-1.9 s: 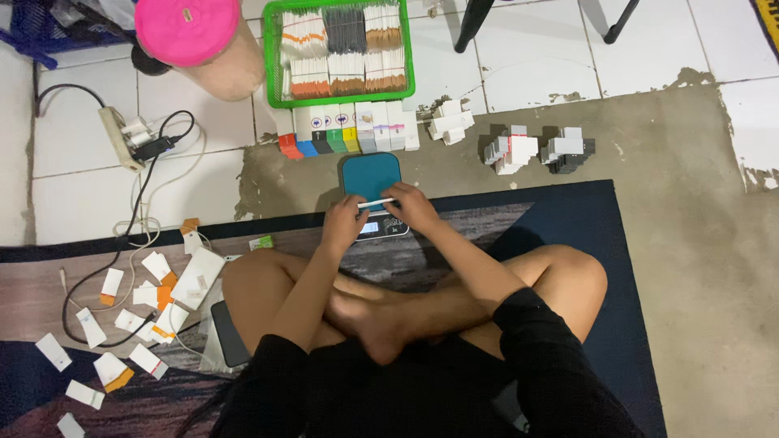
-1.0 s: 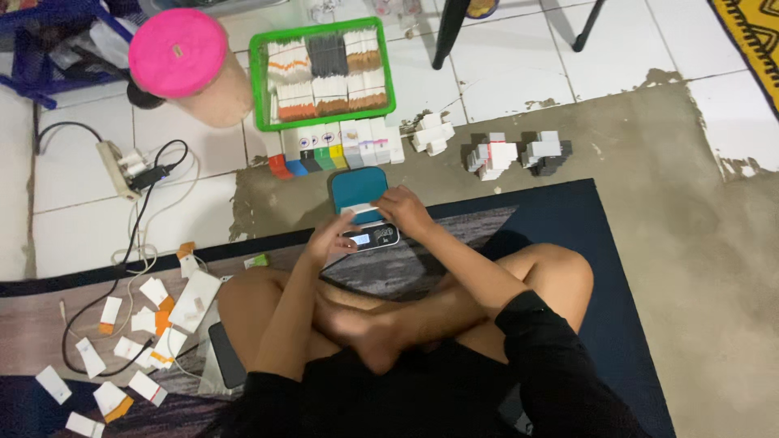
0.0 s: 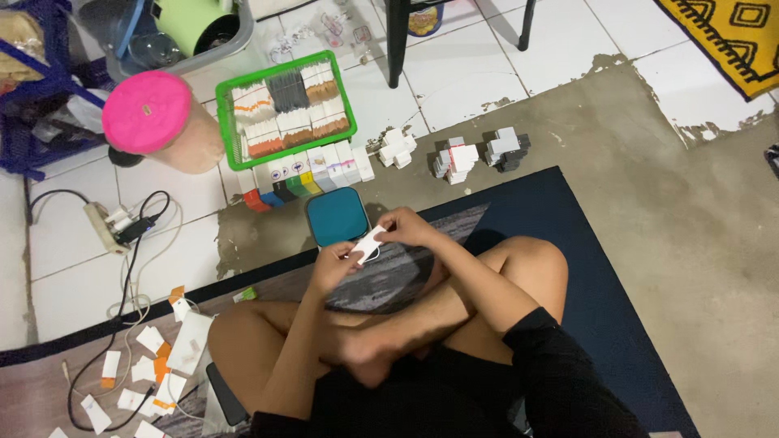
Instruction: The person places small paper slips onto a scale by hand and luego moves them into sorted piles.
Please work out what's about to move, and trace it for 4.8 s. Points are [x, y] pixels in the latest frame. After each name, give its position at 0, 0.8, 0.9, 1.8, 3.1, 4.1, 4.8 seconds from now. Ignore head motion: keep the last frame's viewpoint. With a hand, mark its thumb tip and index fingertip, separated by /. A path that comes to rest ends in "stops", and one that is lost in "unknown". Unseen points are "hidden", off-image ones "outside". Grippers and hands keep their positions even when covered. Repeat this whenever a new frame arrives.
white paper slip bundle: [368, 245] [373, 199] [389, 181] [390, 140] stops
white paper slip bundle: hidden hidden hidden hidden hidden [342, 194] [328, 218]
left hand: [363, 252]/[362, 250] [372, 208]/[361, 209] [354, 207]/[339, 202] [311, 216]/[302, 205] [315, 212]/[311, 202] [298, 218]/[294, 211] [301, 222]/[298, 216]
right hand: [376, 237]/[376, 233] [384, 207]/[385, 206] [398, 192]/[400, 193] [391, 158]/[394, 155] [363, 153]/[362, 149] [344, 186]/[347, 178] [373, 212]/[370, 206]

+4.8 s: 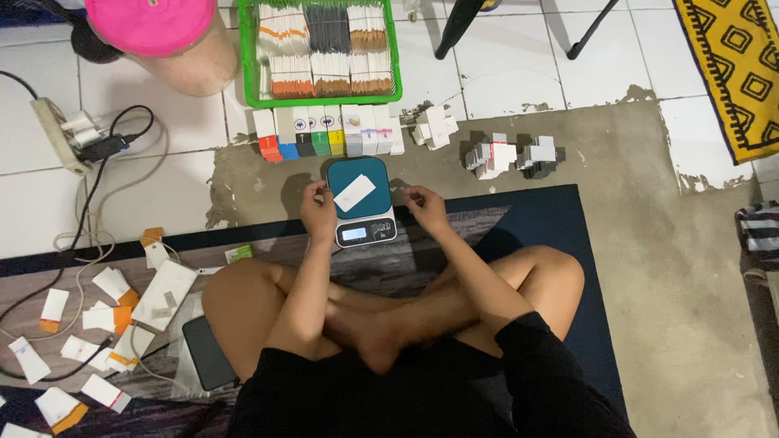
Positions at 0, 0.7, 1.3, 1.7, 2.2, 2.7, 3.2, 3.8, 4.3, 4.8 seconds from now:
thin white paper slip: hidden hidden hidden hidden hidden hidden [394, 172] [360, 191] hidden hidden
left hand: [327, 191]/[325, 184] [343, 194]/[335, 185] [330, 182]/[330, 179] [329, 180]/[331, 177] [334, 180]/[334, 177] [335, 178]/[335, 176] [332, 184]/[331, 178] [331, 190]/[328, 185] [358, 202]/[341, 185] [370, 222]/[362, 190]
right hand: [407, 197]/[404, 191] [415, 185]/[413, 180] [399, 125]/[396, 121] [396, 129]/[395, 120] [397, 130]/[400, 123] [397, 124]/[397, 120] [404, 165]/[405, 165] [385, 180]/[389, 167] [430, 198]/[435, 186] [421, 202]/[425, 189]

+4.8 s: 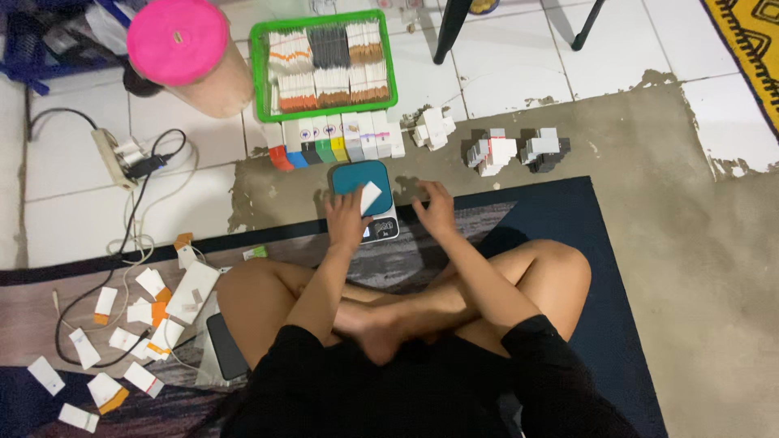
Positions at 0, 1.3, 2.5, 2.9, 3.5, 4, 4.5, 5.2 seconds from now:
white paper slip bundle: [369, 196] [364, 201] [396, 204] [419, 204] [407, 229] [439, 125] stops
left hand: [369, 218]/[359, 187] [356, 205]/[355, 201] [400, 206]/[398, 214] [412, 204]/[413, 202] [412, 221]/[399, 226] [400, 207]/[400, 192] [401, 199]/[402, 187] [400, 196]/[402, 188]
right hand: [415, 196]/[418, 183] [376, 198]/[372, 195] [412, 204]/[414, 203] [428, 203]/[430, 198] [415, 212]/[418, 210] [459, 116]/[461, 116] [456, 114]/[457, 111] [396, 120]/[396, 119]

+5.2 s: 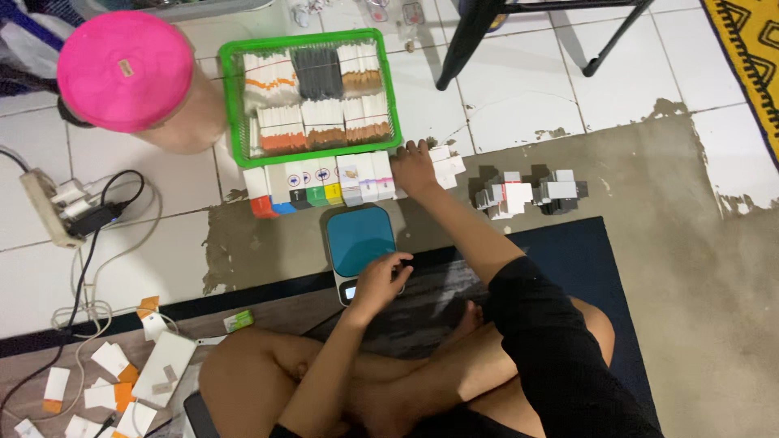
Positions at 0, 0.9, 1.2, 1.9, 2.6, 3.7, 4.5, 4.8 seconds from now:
white paper slip bundle: [448, 165] [448, 165] [448, 165] [448, 165] [448, 165] [448, 165] [439, 174] [433, 172]
thin white paper slip: hidden hidden hidden hidden hidden [373, 236] [358, 253] [358, 253]
left hand: [410, 269]/[410, 256] [407, 267]/[410, 257] [405, 265]/[410, 256] [325, 246]/[326, 237] [287, 249]/[288, 243] [297, 246]/[299, 240] [310, 238]/[314, 233] [312, 237]/[317, 231]
right hand: [396, 164]/[396, 162] [398, 162]/[397, 164] [397, 170]/[396, 166] [386, 238]/[390, 224] [400, 172]/[398, 163] [384, 234]/[385, 227] [448, 185]/[436, 165] [442, 178]/[435, 162]

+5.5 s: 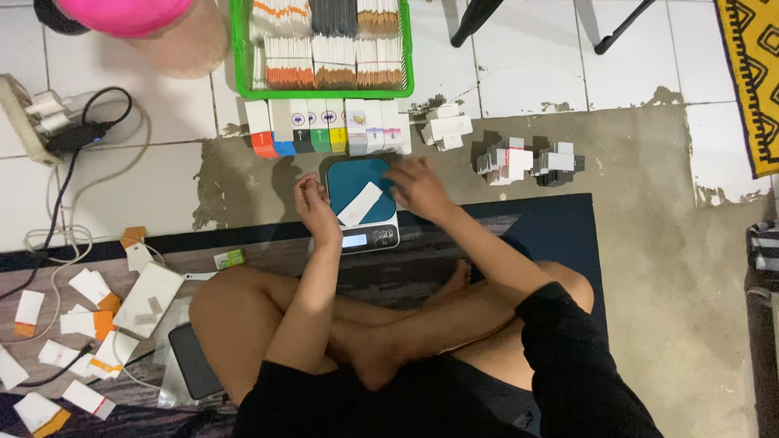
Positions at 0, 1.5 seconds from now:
left hand: [310, 181]/[316, 177] [356, 216]/[356, 213]
right hand: [392, 186]/[383, 173] [382, 214]/[387, 215]

